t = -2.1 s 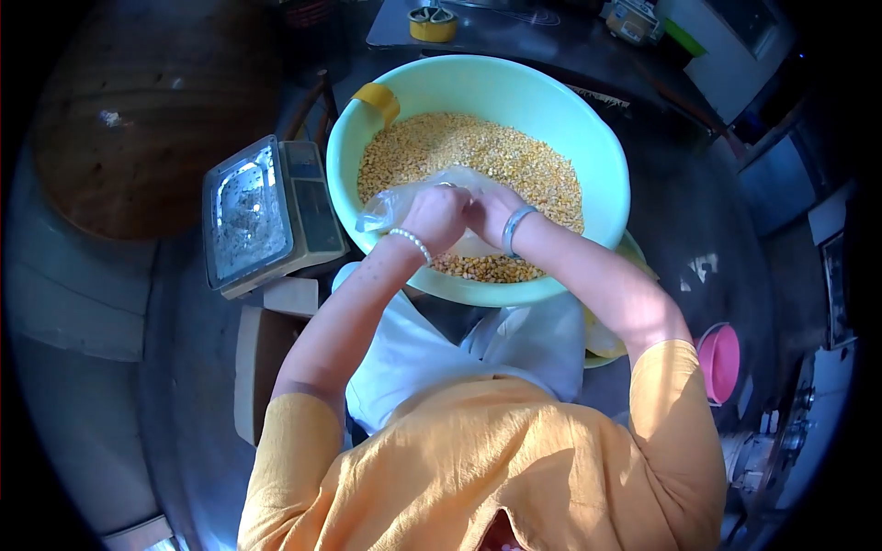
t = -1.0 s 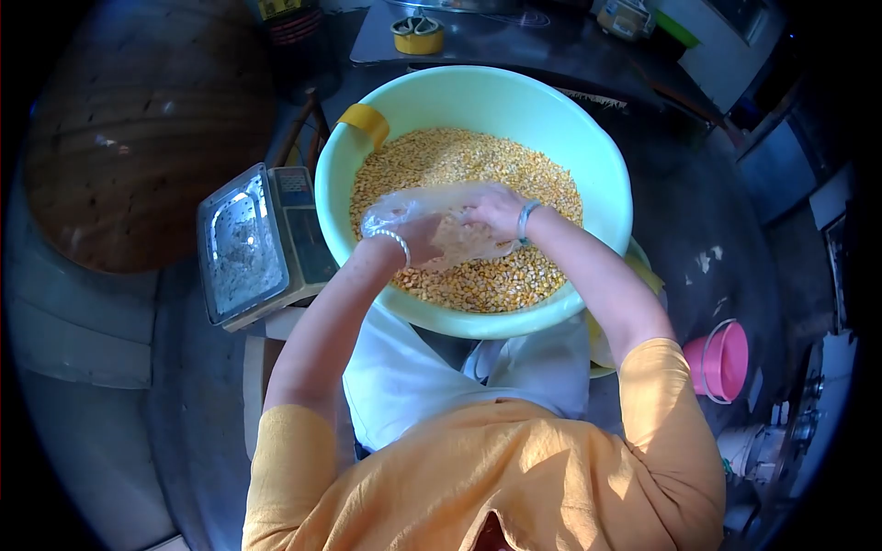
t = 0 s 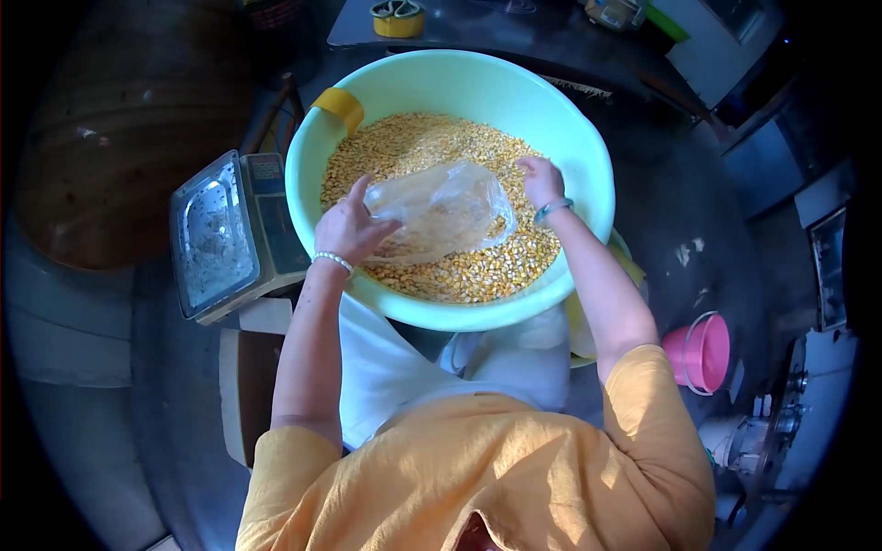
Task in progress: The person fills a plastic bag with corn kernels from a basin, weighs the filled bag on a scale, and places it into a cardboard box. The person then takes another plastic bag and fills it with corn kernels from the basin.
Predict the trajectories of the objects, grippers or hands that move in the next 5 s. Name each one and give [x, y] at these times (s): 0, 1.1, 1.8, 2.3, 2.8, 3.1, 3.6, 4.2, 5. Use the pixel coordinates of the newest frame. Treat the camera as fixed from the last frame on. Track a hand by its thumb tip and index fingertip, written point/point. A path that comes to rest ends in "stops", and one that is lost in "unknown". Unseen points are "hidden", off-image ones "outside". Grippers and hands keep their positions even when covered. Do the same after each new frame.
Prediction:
left hand: [389, 219]/[371, 191] [372, 209]/[368, 205] [358, 201]/[352, 199] [368, 209]/[358, 207] [370, 204]/[355, 198] [379, 207]/[362, 202] [378, 213]/[362, 202] [372, 204]/[361, 209] [371, 204]/[363, 206]
right hand: [526, 173]/[519, 163] [516, 155]/[516, 170] [409, 232]/[423, 235] [403, 205]/[401, 200] [423, 210]/[407, 208] [501, 189]/[500, 183] [474, 201]/[483, 200] [491, 145]/[492, 161] [434, 205]/[425, 199]

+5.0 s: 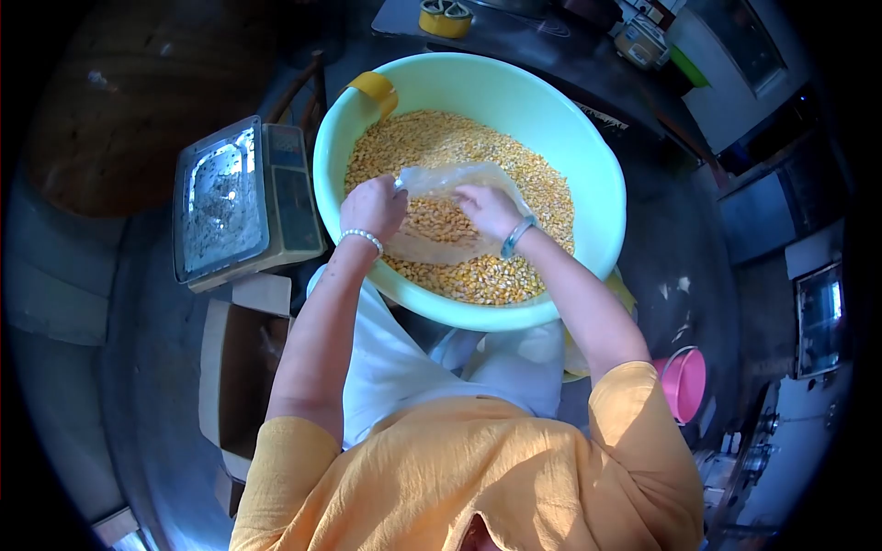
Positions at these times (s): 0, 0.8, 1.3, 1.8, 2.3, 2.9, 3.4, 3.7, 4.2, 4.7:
left hand: [403, 192]/[394, 193] [412, 189]/[392, 185] [394, 190]/[385, 175] [389, 200]/[375, 190] [375, 201]/[369, 193] [378, 202]/[371, 196] stops
right hand: [464, 203]/[454, 196] [510, 200]/[513, 198] [493, 218]/[498, 221] [527, 164]/[523, 178] [384, 201]/[392, 207] [439, 267]/[421, 264] [505, 194]/[507, 190] [488, 202]/[487, 215] [490, 201]/[492, 211] [481, 161]/[480, 172]

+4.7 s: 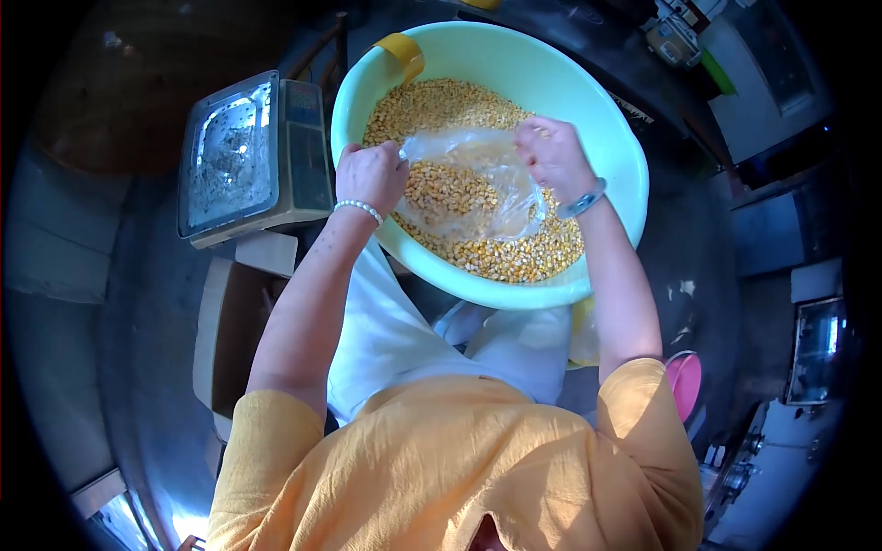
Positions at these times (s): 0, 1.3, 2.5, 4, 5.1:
left hand: [401, 160]/[392, 163] [403, 161]/[394, 160] [407, 162]/[392, 162] [401, 160]/[392, 161] [416, 162]/[395, 141]
right hand: [514, 130]/[511, 142] [462, 141]/[448, 134] [520, 187]/[523, 188] [499, 141]/[482, 140] [501, 192]/[506, 191]

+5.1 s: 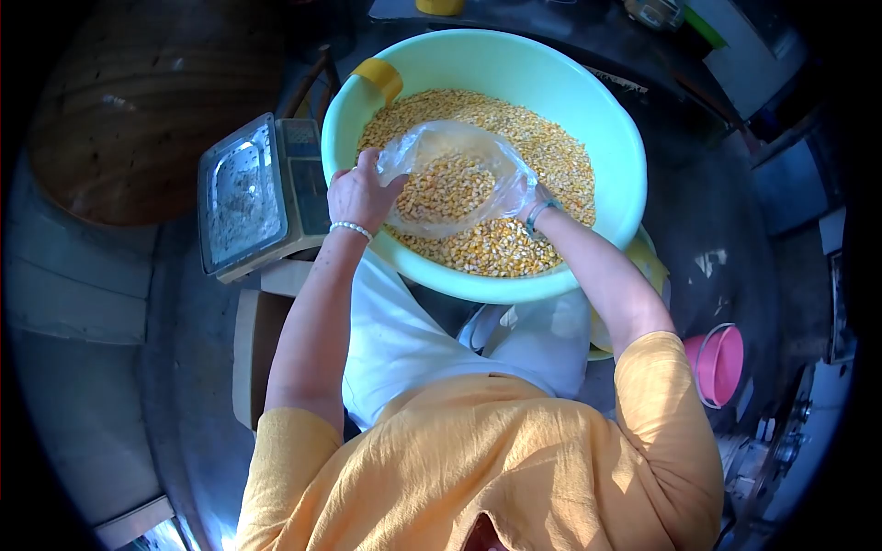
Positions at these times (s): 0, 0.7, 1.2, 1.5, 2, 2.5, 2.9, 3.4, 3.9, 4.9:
left hand: [397, 177]/[376, 161] [377, 176]/[373, 178] [376, 178]/[374, 177] [381, 179]/[376, 174] [394, 180]/[378, 173] [386, 178]/[372, 175] stops
right hand: [494, 190]/[502, 188] [421, 163]/[434, 175] [413, 163]/[416, 168] [505, 104]/[495, 96] [510, 179]/[517, 176] [499, 187]/[504, 189] [502, 179]/[500, 183] [462, 123]/[468, 138] [452, 165]/[462, 173] [530, 147]/[530, 144]

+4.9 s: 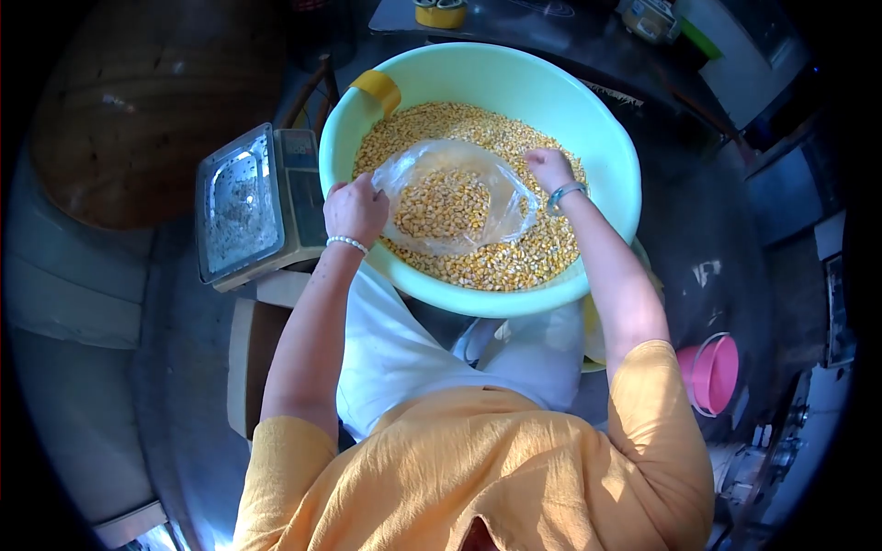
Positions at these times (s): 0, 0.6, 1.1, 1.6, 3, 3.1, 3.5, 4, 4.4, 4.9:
right hand: [525, 161]/[525, 159] [501, 201]/[503, 201] [525, 161]/[525, 171] [423, 180]/[434, 187] [494, 205]/[499, 202] [497, 207]/[502, 204] [495, 208]/[504, 204] [513, 182]/[516, 189] [434, 163]/[443, 174] [439, 196]/[447, 201]

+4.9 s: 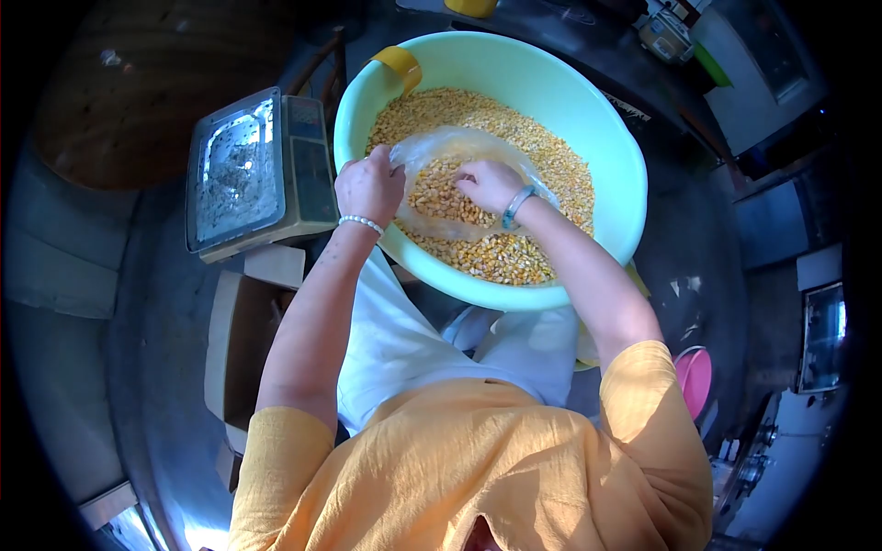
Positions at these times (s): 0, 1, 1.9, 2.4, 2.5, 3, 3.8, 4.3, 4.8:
right hand: [461, 182]/[466, 189] [496, 190]/[495, 185] [552, 135]/[545, 151] [409, 160]/[417, 165] [409, 159]/[414, 162] [503, 148]/[485, 147] [520, 201]/[524, 199] [515, 200]/[518, 199] [548, 134]/[543, 147]

